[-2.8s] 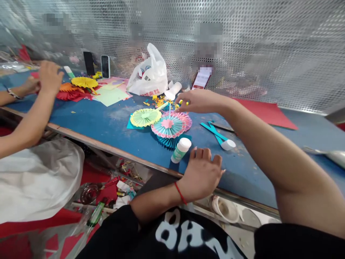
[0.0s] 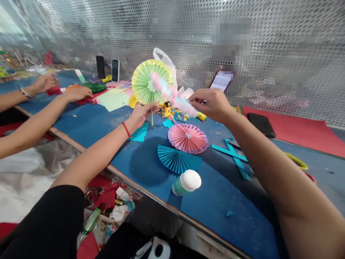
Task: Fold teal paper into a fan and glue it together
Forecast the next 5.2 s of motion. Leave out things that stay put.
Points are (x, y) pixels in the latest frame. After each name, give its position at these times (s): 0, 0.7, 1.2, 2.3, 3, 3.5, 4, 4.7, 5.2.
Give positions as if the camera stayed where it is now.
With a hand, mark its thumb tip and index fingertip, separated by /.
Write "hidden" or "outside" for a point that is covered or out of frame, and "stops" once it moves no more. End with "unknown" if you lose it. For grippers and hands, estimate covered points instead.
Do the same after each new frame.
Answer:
light green paper fan with yellow rim: (151, 83) (167, 84) (157, 90) (149, 90) (147, 95) (145, 93) (165, 97) (180, 93) (180, 92)
light blue paper fan with pink rim: (172, 94) (189, 86) (175, 85) (173, 81) (168, 86) (167, 88) (183, 83) (195, 84) (196, 82)
yellow paper fan: (134, 101) (134, 101) (134, 101) (134, 101) (134, 101) (134, 101) (134, 101) (138, 96) (128, 64)
left hand: (161, 102)/(156, 102) (169, 105)/(166, 112) (177, 112)/(172, 111) (171, 106)/(168, 110) (172, 109)/(170, 113) (169, 110)/(171, 114) (175, 117)/(173, 118) (142, 110)/(135, 112) (133, 87)/(133, 96)
right hand: (187, 104)/(190, 107) (170, 113)/(176, 121) (173, 113)/(173, 118) (161, 118)/(168, 127) (157, 123)/(165, 132) (158, 127)/(165, 131) (165, 123)/(169, 128) (166, 119)/(169, 125) (166, 120)/(169, 125)

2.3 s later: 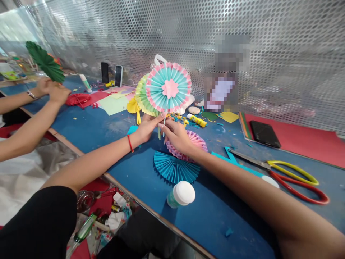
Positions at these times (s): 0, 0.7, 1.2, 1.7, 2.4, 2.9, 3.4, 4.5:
light green paper fan with yellow rim: (143, 96) (142, 101) (140, 99) (161, 104) (176, 99) (176, 98) (175, 97) (170, 100)
light blue paper fan with pink rim: (169, 88) (164, 92) (163, 94) (180, 89) (192, 91) (192, 89) (191, 91) (184, 92)
yellow paper fan: (134, 106) (134, 106) (134, 106) (134, 106) (136, 101) (125, 70) (123, 72) (127, 75)
left hand: (168, 112)/(165, 116) (168, 115)/(167, 118) (165, 116)/(168, 119) (171, 123)/(169, 124) (141, 114)/(133, 116) (131, 92)/(131, 101) (137, 90)/(132, 102) (146, 97)/(139, 108)
right hand: (157, 124)/(164, 133) (152, 129)/(161, 138) (154, 132)/(161, 137) (162, 129)/(165, 134) (162, 124)/(166, 131) (162, 125)/(166, 131) (160, 125)/(167, 132) (158, 127)/(165, 135)

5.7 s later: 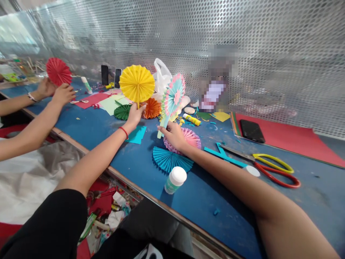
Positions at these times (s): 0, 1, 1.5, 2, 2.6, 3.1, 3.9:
light green paper fan with yellow rim: (164, 106) (167, 104) (176, 114) stops
light blue paper fan with pink rim: (174, 96) (177, 91) (169, 90) (163, 94) (160, 97) stops
yellow paper fan: (137, 83) (153, 93) (129, 80) (144, 95) (145, 97) (147, 94) hidden
left hand: (146, 105)/(144, 105) (158, 108)/(156, 108) (146, 96)/(142, 103) (161, 115)/(159, 114) (164, 119)/(157, 120) (166, 122)/(162, 119) (160, 121)/(160, 124)
right hand: (158, 125)/(163, 131) (172, 114)/(169, 124) (167, 116)/(171, 127) (161, 123)/(163, 120) (161, 123)/(162, 122) (160, 127)/(161, 123) (177, 102)/(182, 102)

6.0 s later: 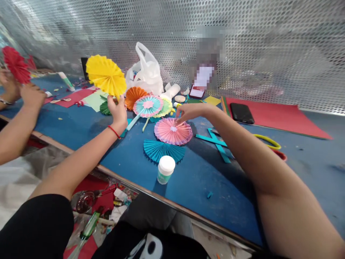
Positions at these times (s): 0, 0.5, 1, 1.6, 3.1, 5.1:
pink paper fan with purple rim: (173, 130) (192, 112) (202, 109) (188, 118) (162, 83) hidden
yellow paper fan: hidden (136, 76) (152, 81) (167, 95) (140, 89) (132, 75)
right hand: (171, 120)/(180, 111) (184, 98)/(185, 86) (198, 96)/(189, 74) (174, 97)/(172, 70) (169, 85)/(178, 79) unknown

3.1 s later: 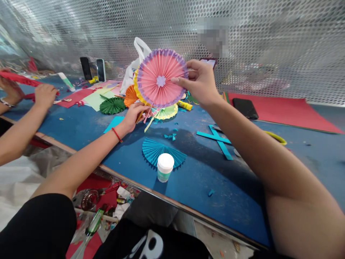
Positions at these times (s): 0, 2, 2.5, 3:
pink paper fan with purple rim: (161, 80) hidden hidden (171, 117)
yellow paper fan: (138, 86) (130, 72) hidden hidden
left hand: (150, 108)/(147, 114) (136, 86)/(135, 103) unknown

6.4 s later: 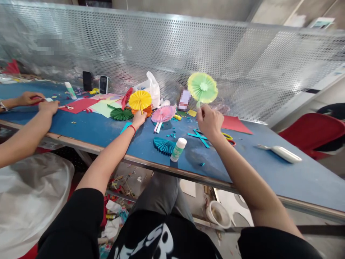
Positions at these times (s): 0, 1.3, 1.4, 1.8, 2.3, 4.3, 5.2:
light green paper fan with yellow rim: (203, 87) (172, 103) (171, 103) (173, 106) (171, 114) (163, 116) (163, 116)
yellow paper fan: (140, 100) (144, 106) (144, 106) (144, 106) (141, 104) (142, 103) (150, 93)
left hand: (146, 115)/(146, 115) (169, 115)/(169, 111) (168, 115)/(168, 112) (172, 121)/(173, 112) (148, 100)/(152, 105) (140, 109)/(135, 108) (144, 103)/(140, 102)
right hand: (200, 109)/(199, 114) (179, 132)/(180, 130) (178, 132)/(180, 131) (178, 132)/(180, 134) (185, 130)/(182, 132) (176, 142)/(169, 140) (176, 140)/(170, 137)

